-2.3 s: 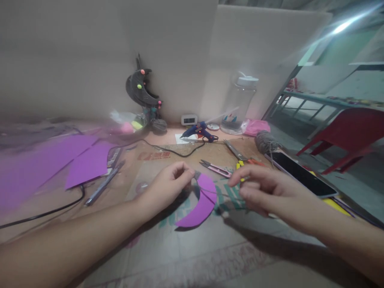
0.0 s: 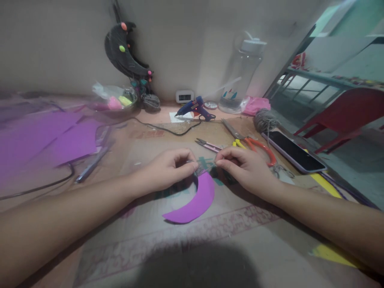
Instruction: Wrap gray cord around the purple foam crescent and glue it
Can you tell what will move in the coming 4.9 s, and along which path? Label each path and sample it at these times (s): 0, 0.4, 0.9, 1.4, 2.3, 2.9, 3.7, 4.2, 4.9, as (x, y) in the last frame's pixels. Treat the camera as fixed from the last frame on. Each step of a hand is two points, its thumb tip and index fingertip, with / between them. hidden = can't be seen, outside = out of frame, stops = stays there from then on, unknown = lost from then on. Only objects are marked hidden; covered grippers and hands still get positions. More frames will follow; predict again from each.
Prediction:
purple foam crescent: (201, 202) (201, 207) (203, 207) (211, 186) (211, 197) (209, 204) (211, 208) (220, 197) (215, 200)
gray cord: (208, 170) (208, 173) (207, 172) (201, 161) (209, 164) (207, 171) (209, 173) (207, 169) (206, 170)
left hand: (200, 165)/(193, 173) (201, 170)/(195, 177) (202, 170)/(195, 178) (198, 156)/(191, 165) (201, 161)/(193, 173) (203, 167)/(195, 178) (205, 170)/(196, 181) (206, 172)/(204, 166) (204, 172)/(207, 166)
right hand: (216, 161)/(217, 165) (215, 163)/(217, 168) (213, 163)/(214, 164) (216, 164)/(218, 173) (219, 164)/(218, 152) (212, 169)/(211, 169) (213, 165)/(205, 167) (210, 169)/(209, 174) (209, 171)/(207, 173)

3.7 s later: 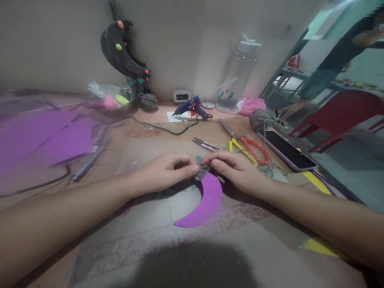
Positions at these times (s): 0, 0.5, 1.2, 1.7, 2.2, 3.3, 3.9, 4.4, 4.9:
purple foam crescent: (208, 205) (216, 195) (211, 197) (206, 194) (206, 196) (212, 190) (211, 184) (209, 180) (209, 192)
gray cord: (205, 171) (203, 167) (203, 169) (203, 165) (203, 163) (203, 160) (199, 157) (198, 155) (203, 165)
left hand: (202, 168)/(192, 179) (203, 170)/(201, 165) (200, 170)/(203, 164) (197, 163)/(201, 161) (198, 163)/(202, 160) (199, 164)/(198, 167) (197, 155)/(191, 167) (192, 147)/(189, 159) (198, 158)/(194, 167)
right hand: (209, 163)/(202, 166) (206, 168)/(206, 172) (206, 169)/(203, 171) (207, 168)/(203, 167) (207, 167)/(202, 164) (210, 165)/(217, 177) (212, 161)/(220, 174) (212, 159)/(220, 173) (212, 161)/(204, 145)

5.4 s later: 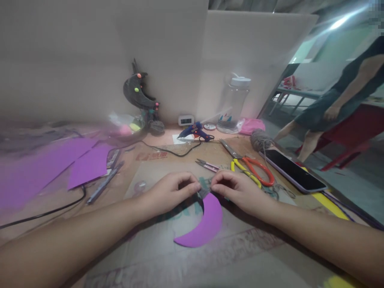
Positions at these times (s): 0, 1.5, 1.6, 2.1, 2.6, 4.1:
purple foam crescent: (210, 224) (210, 208) (209, 208) (211, 215) (204, 205) (204, 206)
gray cord: (206, 191) (206, 179) (205, 179) (206, 182) (208, 194) (212, 216)
blue hot glue gun: (194, 130) (194, 130) (194, 130) (194, 130) (194, 130) (225, 135)
left hand: (201, 185)/(197, 194) (198, 179)/(194, 191) (198, 179)/(194, 191) (200, 182)/(195, 194) (196, 176)/(190, 188) (196, 178)/(192, 189)
right hand: (212, 186)/(213, 190) (212, 185)/(217, 195) (212, 188)/(216, 197) (214, 186)/(207, 166) (223, 206)/(208, 197) (219, 149)/(217, 150)

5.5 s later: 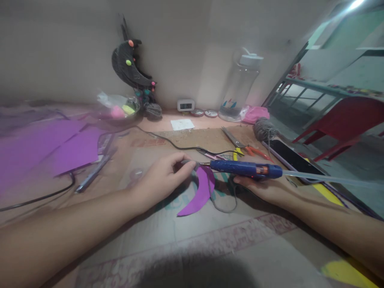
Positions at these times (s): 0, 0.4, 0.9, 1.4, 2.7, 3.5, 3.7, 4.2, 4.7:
purple foam crescent: (203, 194) (203, 194) (204, 194) (205, 197) (205, 189) (206, 192) (207, 198) (208, 201) (207, 210)
gray cord: (217, 208) (217, 208) (217, 208) (217, 208) (217, 208) (207, 164) (207, 168) (206, 169) (206, 178)
blue hot glue gun: (245, 169) (245, 169) (244, 167) (251, 132) (196, 115) stops
left hand: (195, 163)/(192, 172) (196, 163)/(192, 173) (196, 164)/(193, 173) (197, 166)/(194, 177) (195, 162)/(192, 172) (198, 163)/(190, 175) (199, 166)/(193, 178) (199, 168)/(194, 180) (202, 175)/(196, 186)
right hand: (233, 175)/(239, 178) (231, 175)/(239, 179) (233, 172)/(235, 173) (240, 143)/(230, 145) (213, 165)/(211, 154) (216, 165)/(214, 167) (218, 163)/(213, 166) (212, 172)/(207, 160) (209, 171)/(213, 174)

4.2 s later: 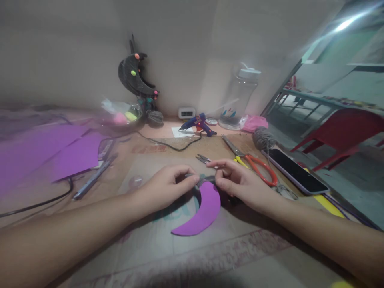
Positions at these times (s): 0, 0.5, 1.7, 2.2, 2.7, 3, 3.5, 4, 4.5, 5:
purple foam crescent: (208, 211) (207, 221) (210, 199) (208, 207) (212, 202) (212, 204) (212, 201) (212, 196) (219, 178) (209, 183)
gray cord: (207, 178) (206, 187) (205, 171) (204, 176) (205, 172) (205, 172) (205, 172) (200, 173) (209, 177) (203, 187)
left hand: (200, 176)/(194, 188) (202, 184)/(196, 195) (199, 172)/(198, 176) (201, 180)/(198, 183) (200, 175)/(203, 169) (201, 178)/(206, 175) (199, 177)/(202, 168) (197, 168)/(194, 174) (194, 166)/(192, 181) (194, 165)/(194, 175)
right hand: (212, 181)/(208, 168) (209, 180)/(213, 183) (212, 179)/(216, 188) (210, 183)/(213, 191) (211, 181)/(215, 191) (210, 182)/(216, 192) (210, 184)/(214, 192) (212, 185)/(212, 187) (227, 180)/(224, 182) (216, 191)/(214, 182)

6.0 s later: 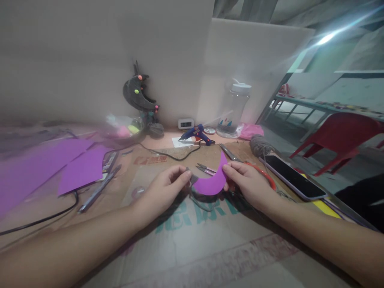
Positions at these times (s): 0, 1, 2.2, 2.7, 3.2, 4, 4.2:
purple foam crescent: (213, 185) (213, 192) (207, 184) (206, 180) stops
gray cord: (202, 204) (198, 202) (190, 179) stops
blue hot glue gun: (196, 133) (195, 130) hidden (229, 191) stops
right hand: (222, 163)/(225, 180) (199, 138)/(200, 135) unknown

